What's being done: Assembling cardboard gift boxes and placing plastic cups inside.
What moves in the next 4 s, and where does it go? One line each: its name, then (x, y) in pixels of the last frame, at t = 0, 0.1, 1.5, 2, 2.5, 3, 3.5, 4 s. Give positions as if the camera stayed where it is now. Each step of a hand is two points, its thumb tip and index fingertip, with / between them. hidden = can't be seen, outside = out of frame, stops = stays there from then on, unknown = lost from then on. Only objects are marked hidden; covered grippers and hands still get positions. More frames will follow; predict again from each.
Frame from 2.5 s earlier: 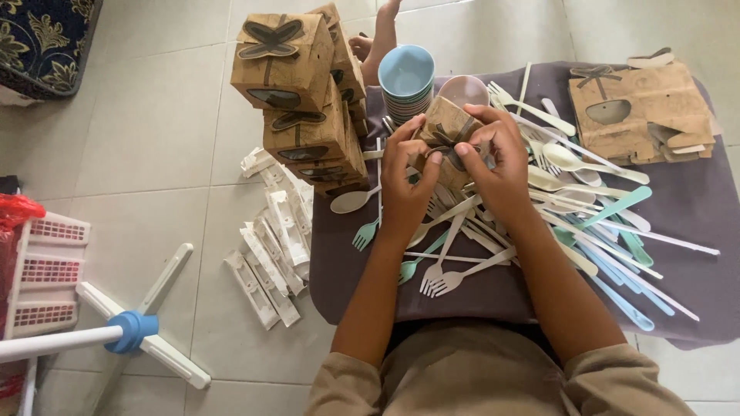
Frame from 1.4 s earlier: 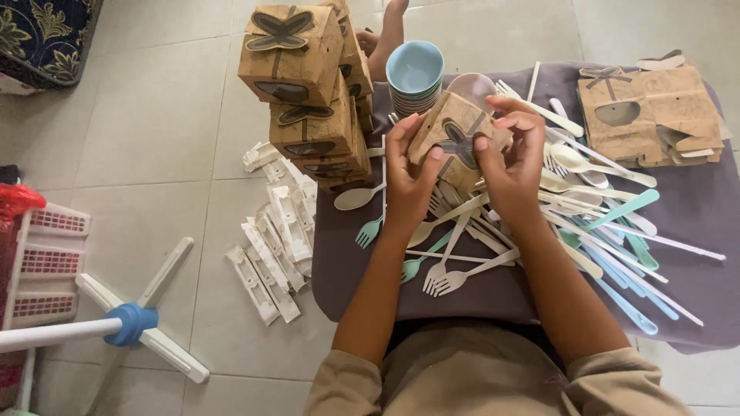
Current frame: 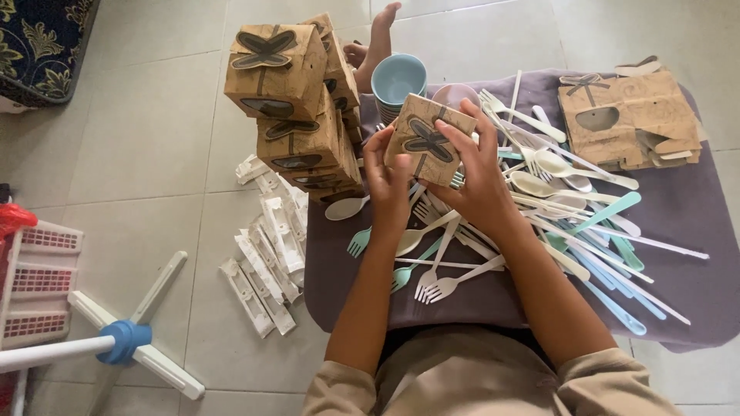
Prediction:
brown cardboard gift box with bow: (429, 141) (424, 141) (458, 130) (465, 130) (450, 138) (461, 133) (467, 127) outside
left hand: (408, 155)/(391, 131) (414, 153)/(388, 128) (402, 173)/(406, 111) (400, 181)/(399, 113) (384, 170)/(412, 111) (399, 169)/(401, 114) (375, 158)/(384, 111) (424, 165)/(429, 124)
right hand: (419, 176)/(437, 120) (417, 180)/(443, 116) (452, 170)/(484, 105) (476, 167)/(503, 102) (449, 173)/(471, 113) (458, 169)/(487, 107) (474, 160)/(488, 107) (705, 183)/outside

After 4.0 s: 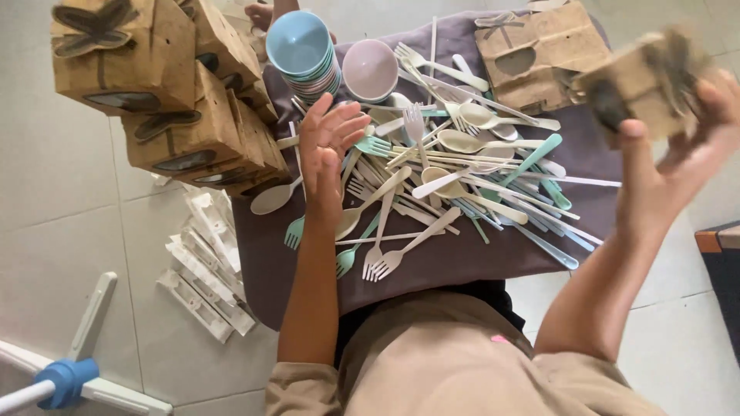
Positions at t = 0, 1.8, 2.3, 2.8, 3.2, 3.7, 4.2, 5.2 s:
brown cardboard gift box with bow: (642, 88) (598, 141) stops
brown cardboard gift box with window and bow tabs: (541, 55) (541, 55) (541, 55) (541, 55) (560, 50) (541, 29) (373, 109) (322, 126)
right hand: (611, 121)/(689, 88) (607, 181)/(622, 163) unknown

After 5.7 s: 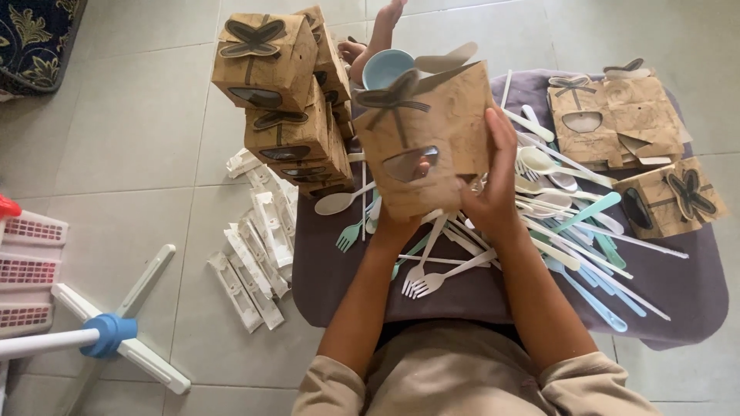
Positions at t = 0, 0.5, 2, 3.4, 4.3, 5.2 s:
brown cardboard gift box with window and bow tabs: (424, 139) (504, 145) (421, 137) (431, 129) (436, 125) (435, 117)
left hand: (430, 183)/(423, 162) (480, 239)/(443, 140) (437, 194)/(356, 159) (387, 166)/(376, 131) (377, 165)/(377, 131) (418, 170)/(430, 153)
right hand: (447, 170)/(489, 109) (533, 145)/(530, 131) (456, 188)/(454, 172) (446, 168)/(469, 153) (473, 161)/(475, 158) (472, 160)/(462, 141)

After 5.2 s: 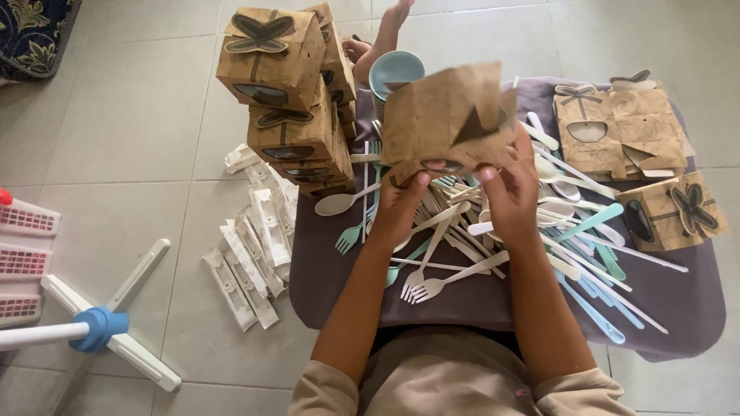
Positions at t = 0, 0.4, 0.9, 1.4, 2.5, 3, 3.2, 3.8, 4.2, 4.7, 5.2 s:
brown cardboard gift box with window and bow tabs: (447, 121) (448, 122) (463, 126) (427, 137) (433, 123) (459, 118) (459, 119) (463, 124) (457, 124) (447, 124) (455, 130)
left hand: (424, 173)/(437, 157) (423, 171)/(441, 163) (423, 175)/(390, 119) (404, 178)/(387, 125) (412, 169)/(387, 139) (429, 170)/(410, 127) (428, 170)/(407, 125) (432, 176)/(410, 130) (423, 168)/(404, 125) (412, 168)/(391, 131) (425, 169)/(408, 126)
right hand: (480, 166)/(470, 146) (467, 168)/(459, 154) (487, 161)/(483, 150) (459, 171)/(448, 161) (488, 169)/(469, 129) (489, 162)/(484, 135) (498, 159)/(485, 149) (491, 151)/(490, 153) (496, 152)/(487, 160) (489, 149)/(480, 160) (481, 148)/(525, 127)

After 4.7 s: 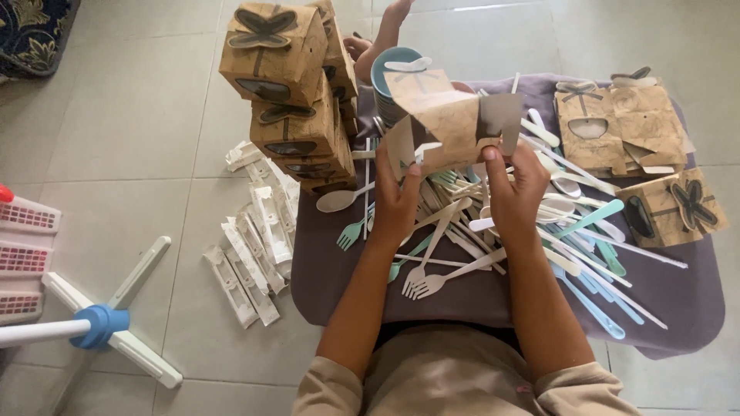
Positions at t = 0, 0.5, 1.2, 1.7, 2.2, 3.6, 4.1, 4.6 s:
brown cardboard gift box with window and bow tabs: (449, 121) (456, 127) (424, 131) (437, 134) (438, 143) (451, 132) (439, 126) (445, 130)
left hand: (413, 165)/(391, 128) (426, 167)/(409, 123) (390, 156)/(382, 126) (400, 159)/(396, 127) (409, 157)/(396, 125) (461, 182)/(425, 140) (453, 175)/(413, 136) (454, 178)/(415, 138)
right hand: (490, 147)/(481, 157) (482, 145)/(527, 124) (482, 189)/(492, 130) (467, 170)/(469, 141) (462, 176)/(463, 170) (489, 158)/(491, 160) (474, 181)/(472, 148) (447, 192)/(493, 119)

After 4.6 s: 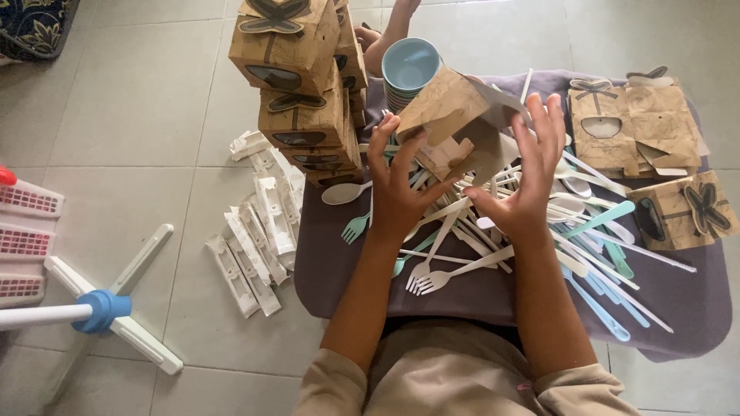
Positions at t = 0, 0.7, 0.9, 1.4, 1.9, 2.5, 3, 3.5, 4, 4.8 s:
brown cardboard gift box with window and bow tabs: (456, 125) (467, 129) (473, 132) (475, 135) (458, 132) (450, 128) (469, 137) (470, 140) (468, 133) (452, 129)
left hand: (463, 174)/(424, 133) (475, 184)/(441, 139) (478, 187)/(446, 140) (478, 190)/(448, 146) (418, 158)/(408, 124) (465, 181)/(409, 125) (475, 189)/(453, 150) (481, 190)/(479, 162) (480, 187)/(476, 159) (466, 177)/(450, 149)
right hand: (456, 189)/(506, 115) (496, 154)/(517, 118) (483, 159)/(522, 143) (499, 148)/(511, 133) (511, 151)/(524, 138) (497, 156)/(504, 148) (501, 162)/(541, 121) (503, 143)/(510, 129) (502, 147)/(491, 142) (501, 156)/(499, 131)

